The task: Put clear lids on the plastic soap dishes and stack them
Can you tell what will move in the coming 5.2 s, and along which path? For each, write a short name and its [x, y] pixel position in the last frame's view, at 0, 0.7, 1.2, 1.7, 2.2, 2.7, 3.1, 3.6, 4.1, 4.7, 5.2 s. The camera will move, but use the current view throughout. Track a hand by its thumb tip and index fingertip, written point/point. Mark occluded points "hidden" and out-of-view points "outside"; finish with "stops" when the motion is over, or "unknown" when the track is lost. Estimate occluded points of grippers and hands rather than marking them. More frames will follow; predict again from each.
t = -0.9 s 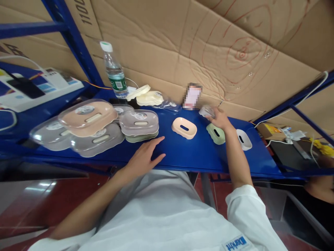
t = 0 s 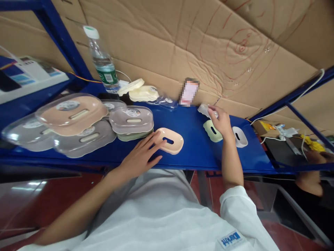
peach slotted soap tray: [169, 141] [169, 145] [168, 145] [165, 147] [165, 146] [172, 148] [170, 147] [165, 147] [165, 145] [164, 146] [164, 148]
green slotted soap tray: [213, 130] [190, 132] [183, 123] [185, 125] [185, 125] [185, 125] [185, 125] [185, 125] [182, 123] [179, 125] [179, 125]
cream soap dish base: [131, 86] [131, 86] [131, 86] [131, 86] [167, 98] [168, 164] [168, 162] hidden hidden hidden hidden
clear lid with sticker: hidden hidden hidden hidden hidden hidden hidden hidden [166, 101] [167, 103] [167, 130]
left hand: [161, 155]/[167, 142] [158, 154]/[163, 150] [160, 155]/[165, 150] [160, 157]/[166, 151] [156, 160]/[164, 154] [165, 159]/[172, 153] [164, 167]/[173, 154] [164, 164]/[166, 155] [160, 157]/[163, 150] [159, 158]/[163, 152] [162, 161]/[158, 135]
right hand: [206, 111]/[204, 109] [193, 129]/[189, 129] [187, 131]/[184, 127] [146, 96]/[140, 83] [177, 114]/[173, 107] [189, 158]/[188, 145] [178, 160]/[170, 151] [181, 146]/[175, 135] [188, 131]/[185, 125] [165, 114]/[170, 103] [179, 139]/[172, 126]

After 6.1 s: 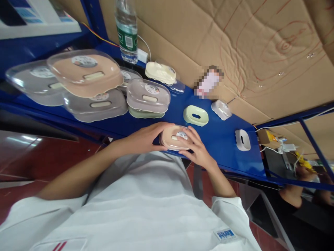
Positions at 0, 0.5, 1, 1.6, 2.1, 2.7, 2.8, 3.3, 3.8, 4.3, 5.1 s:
peach slotted soap tray: [175, 138] [175, 139] [223, 129] [232, 125] stops
green slotted soap tray: [196, 116] [196, 116] [196, 116] [179, 133] [178, 133] [176, 133] [176, 132] [180, 130] [182, 132] [181, 131] [178, 132]
lavender slotted soap tray: [242, 140] [242, 140] [242, 140] [242, 140] [211, 133] [211, 116] [211, 110] [211, 110] [211, 110] [211, 110] [197, 118]
cream soap dish base: [161, 73] [161, 73] [161, 73] [161, 73] [161, 73] [154, 71] [156, 58] [197, 114] hidden hidden hidden
clear lid with sticker: [176, 137] [177, 138] [223, 128] [233, 123] stops
left hand: [169, 149]/[174, 125] [169, 148]/[175, 126] [167, 145]/[173, 134] [168, 144]/[174, 136] [166, 142]/[171, 137] [165, 143]/[171, 137] [165, 143]/[171, 138] [163, 143]/[172, 134] [170, 147]/[176, 138] [170, 143]/[172, 136] [171, 141]/[169, 119]
right hand: [179, 151]/[175, 138] [179, 153]/[178, 137] [219, 138]/[223, 127] [227, 134]/[231, 128] [211, 145]/[211, 137] [155, 75]/[158, 74] [158, 66]/[162, 66] [198, 126]/[195, 122] [188, 149]/[191, 135] [186, 142]/[183, 132] [197, 131]/[194, 123]

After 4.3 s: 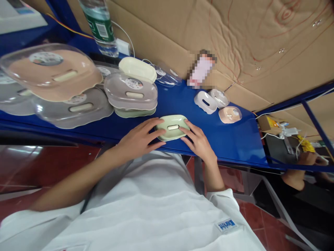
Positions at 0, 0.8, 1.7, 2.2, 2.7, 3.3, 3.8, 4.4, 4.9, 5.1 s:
green slotted soap tray: [173, 128] [169, 129] [171, 130] [171, 131] [172, 132] [172, 135] [225, 132] [230, 131] stops
lavender slotted soap tray: [206, 102] [188, 112] [192, 108] [192, 108] [192, 108] [192, 108] [192, 108] [170, 130] [169, 131] [172, 129]
cream soap dish base: [138, 70] [138, 70] [138, 70] [138, 70] [138, 70] [138, 70] [138, 70] [138, 70] [158, 82] [174, 111]
clear lid with sticker: [168, 75] [168, 75] [168, 75] [168, 76] [173, 130] [175, 133] [226, 131] [231, 130] stops
left hand: [163, 141]/[166, 133] [164, 139]/[160, 116] [164, 141]/[164, 129] [164, 140]/[164, 129] [165, 142]/[160, 110] [165, 145]/[168, 124] [163, 142]/[167, 131] [162, 140]/[169, 130] [160, 142]/[166, 135] [160, 142]/[168, 134]
right hand: [182, 138]/[178, 128] [191, 125]/[188, 116] [172, 86]/[177, 72] [166, 86]/[171, 71] [184, 142]/[179, 126] [173, 150]/[175, 128] [222, 140]/[235, 126] [174, 103]/[168, 94] [167, 100]/[168, 97] [188, 126]/[185, 121]

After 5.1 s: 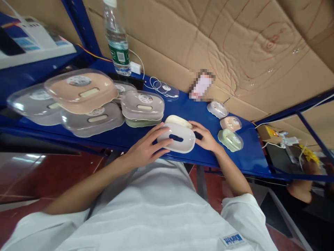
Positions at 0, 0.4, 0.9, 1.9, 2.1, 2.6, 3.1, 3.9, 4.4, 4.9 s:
lavender slotted soap tray: [176, 138] [175, 135] [173, 135] [175, 134] [174, 137] [174, 136] [172, 138] [243, 157] [247, 151] [254, 141]
clear lid with sticker: [168, 91] [168, 91] [168, 91] [176, 132] [174, 134] [174, 134] [173, 136] [244, 156] [248, 149] [255, 140]
left hand: [166, 150]/[173, 142] [167, 147]/[173, 138] [167, 145]/[169, 136] [167, 144]/[167, 125] [167, 145]/[167, 125] [166, 146]/[168, 125] [167, 146]/[169, 128] [166, 148]/[169, 141] [164, 146]/[172, 139] [143, 123]/[132, 100]
right hand: [191, 136]/[188, 131] [185, 142]/[182, 125] [183, 148]/[178, 132] [188, 140]/[182, 130] [178, 147]/[171, 137] [181, 147]/[175, 137] [179, 150]/[173, 136] [244, 167]/[248, 158] unknown

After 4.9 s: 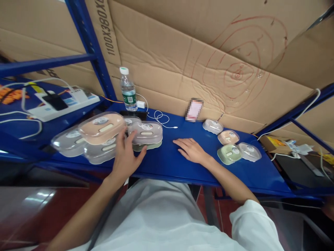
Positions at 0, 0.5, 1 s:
medium mauve soap dish with clear lid: [146, 132] [151, 132] [179, 132]
medium green soap dish with clear lid: [148, 146] [148, 146] [152, 138]
left hand: [145, 147]/[137, 129] [149, 148]/[144, 132] [158, 156]/[162, 143]
right hand: [180, 150]/[174, 143] [155, 145]/[161, 120] [182, 140]/[186, 126]

